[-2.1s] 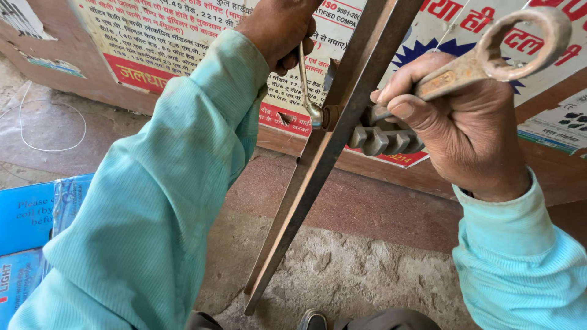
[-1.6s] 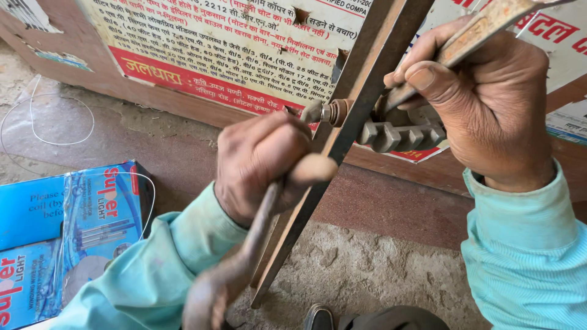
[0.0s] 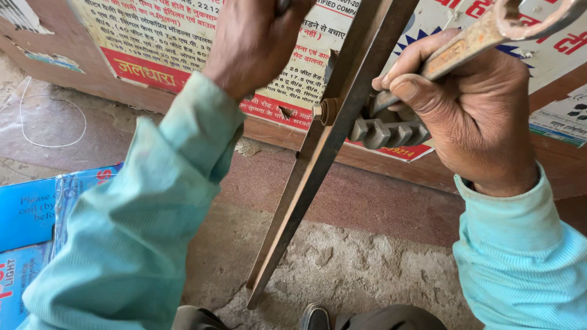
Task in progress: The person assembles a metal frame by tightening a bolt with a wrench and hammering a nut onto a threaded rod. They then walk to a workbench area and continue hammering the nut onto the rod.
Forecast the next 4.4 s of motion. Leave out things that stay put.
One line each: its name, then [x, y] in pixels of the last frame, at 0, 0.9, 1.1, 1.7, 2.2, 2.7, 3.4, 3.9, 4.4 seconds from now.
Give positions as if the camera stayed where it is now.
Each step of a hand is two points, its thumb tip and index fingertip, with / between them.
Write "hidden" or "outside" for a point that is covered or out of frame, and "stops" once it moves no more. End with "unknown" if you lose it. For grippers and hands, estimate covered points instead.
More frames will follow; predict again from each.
offset ring spanner: [283, 6] [302, 112] [303, 113] [300, 111] [299, 110] [296, 111] [294, 106] [288, 107] [223, 144]
combination wrench: [459, 51] [528, 152] [509, 155] [464, 48] [423, 52] [429, 55] [422, 53] [424, 51] [414, 62]
left hand: outside/[287, 5] [317, 117]/[315, 111] [320, 117]/[314, 114] [319, 116]/[312, 119] [320, 116]/[315, 116] [320, 118]/[314, 118] [319, 117]/[312, 120] [316, 118]/[315, 115] [276, 124]/[279, 118]
right hand: [399, 83]/[407, 90] [577, 125]/[541, 118] [551, 147]/[517, 139] [469, 57]/[444, 62] [451, 39]/[429, 47] [456, 39]/[439, 49] [436, 38]/[431, 53] [431, 41]/[424, 51] [426, 44]/[418, 53]

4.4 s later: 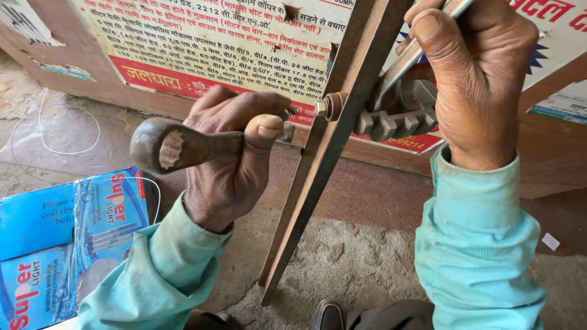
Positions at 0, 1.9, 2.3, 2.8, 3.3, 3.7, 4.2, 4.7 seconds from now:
offset ring spanner: [220, 144] [264, 67] [289, 222] [298, 201] [274, 72] [292, 214] [308, 204] [285, 37]
combination wrench: [415, 50] [423, 39] [418, 45] [421, 39] [422, 36] [418, 40] [415, 44] [416, 40]
bolt with nut and washers: [330, 106] [330, 106] [332, 107] [341, 102] [328, 109] [330, 105] [326, 104] [320, 103]
left hand: [271, 121]/[276, 115] outside/[259, 27] [354, 224]/[310, 187] [379, 144]/[331, 125] outside [353, 220]/[307, 184] [351, 226]/[318, 209] outside/[280, 2]
right hand: [426, 31]/[418, 41] [396, 52]/[396, 46] [403, 52]/[396, 44] [400, 45]/[397, 40] [397, 50]/[393, 43] [398, 45]/[394, 41] [399, 46]/[396, 44] [400, 48]/[397, 45]

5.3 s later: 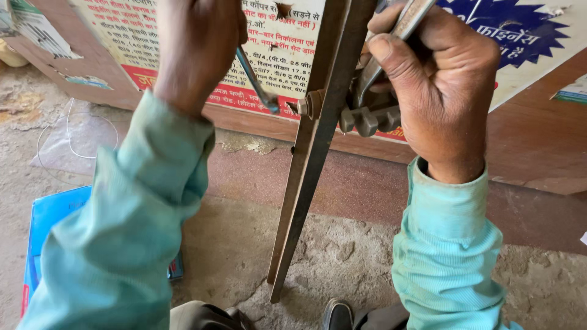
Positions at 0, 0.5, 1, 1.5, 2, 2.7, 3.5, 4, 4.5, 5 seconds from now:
offset ring spanner: [244, 62] [282, 212] [277, 34] [262, 98] [285, 106] [292, 110] [282, 88] [283, 87] [291, 101] [283, 95]
combination wrench: [398, 35] [394, 33] [399, 28] [399, 27] [450, 17] [344, 247] [331, 260] stops
long slotted metal frame: [313, 147] [313, 147] [313, 147] [313, 147] [316, 133] [323, 129] [323, 89] [318, 85] [314, 98] [309, 104]
stepped metal coil former: [371, 116] [371, 116] [371, 116] [371, 116] [371, 116] [371, 116] [392, 87] [389, 92] [390, 89] [392, 113]
bolt with nut and washers: [310, 105] [314, 101] [315, 100] [315, 103] [318, 103] [320, 101] [313, 89] [315, 88] [323, 98] [328, 98]
left hand: outside/[236, 23] [336, 235]/[296, 201] outside [295, 91]/[293, 104] [305, 109]/[299, 109] [307, 110]/[300, 108] [299, 91]/[300, 94] [303, 81]/[308, 65] [311, 93]/[310, 77] [314, 104]/[311, 104]
right hand: [387, 47]/[378, 43] [381, 40]/[378, 38] [383, 41]/[378, 37] [382, 37]/[380, 31] [441, 43]/[434, 34] [345, 256]/[346, 257] [427, 111]/[400, 61] [424, 106]/[405, 45] [415, 101]/[441, 41] [409, 100]/[397, 86]

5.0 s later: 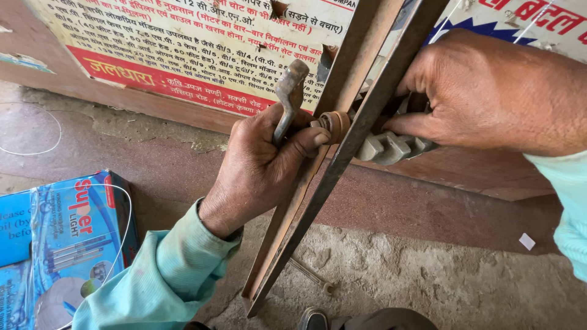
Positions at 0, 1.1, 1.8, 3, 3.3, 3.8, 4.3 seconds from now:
offset ring spanner: [283, 121] [299, 138] [294, 115] [314, 133] [301, 129] [310, 141] [300, 131]
long slotted metal frame: [330, 151] [320, 169] [326, 170] [326, 183] stops
left hand: [320, 135]/[314, 132] [318, 137]/[316, 128] [314, 112]/[305, 138] [320, 133]/[312, 143] [317, 123]/[308, 157] [326, 135]/[309, 145] [325, 124]/[332, 145]
right hand: [413, 131]/[398, 113] [393, 120]/[394, 103] [381, 121]/[379, 100] [377, 120]/[375, 104] [380, 122]/[375, 104] [378, 123]/[368, 104] [377, 120]/[376, 102]

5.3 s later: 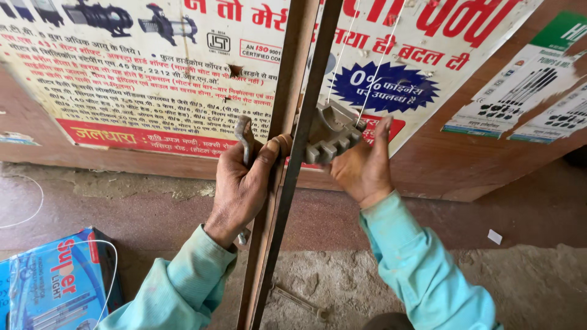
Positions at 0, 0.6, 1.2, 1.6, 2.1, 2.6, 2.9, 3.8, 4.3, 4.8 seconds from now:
offset ring spanner: [246, 160] [238, 145] [267, 114] [251, 114] [218, 101] [185, 81] [186, 85] [188, 85] [194, 100] [185, 82]
long slotted metal frame: [284, 160] [285, 161] [280, 162] [267, 172] [239, 178] [219, 170] [217, 143] [220, 136] [219, 164] [216, 158]
stepped metal coil former: [332, 133] [329, 132] [327, 135] [315, 139] [282, 149] [239, 152] [246, 157] [254, 154] [243, 153] [239, 111]
white wire loop: [378, 66] [378, 66] [378, 66] [378, 66] [378, 66] [378, 66] [378, 66] [308, 19] [299, 28] [299, 28]
left hand: [272, 144]/[275, 160] [296, 141]/[253, 122] [309, 132]/[292, 116] [293, 131]/[287, 122] [246, 125]/[263, 110] [210, 119]/[244, 111] [209, 121]/[245, 112] [210, 120]/[239, 107] [199, 107]/[244, 105] [180, 97]/[240, 90]
right hand: [392, 122]/[340, 112] [367, 109]/[326, 103] [358, 109]/[339, 102] [350, 115]/[335, 107] [258, 178]/[333, 110] [230, 195]/[301, 113] outside [273, 31]/outside [248, 175]/[247, 129] [244, 132]/[249, 95]

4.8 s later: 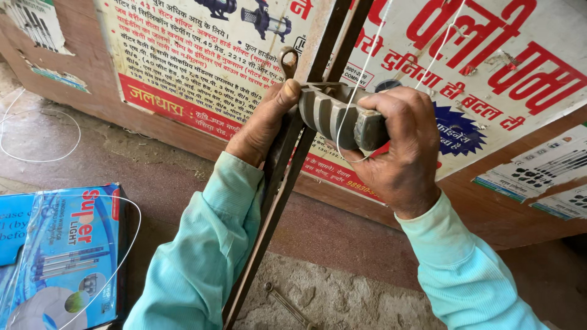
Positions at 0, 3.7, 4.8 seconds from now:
offset ring spanner: [288, 75] hidden [285, 118]
long slotted metal frame: [292, 151] [260, 191] [304, 184]
stepped metal coil former: [341, 116] [293, 115] [350, 156]
left hand: [293, 89]/[325, 95] [246, 89]/[242, 87] [310, 113]/[314, 120]
right hand: [331, 135]/[364, 104] [431, 229]/[431, 208] [374, 157]/[365, 143]

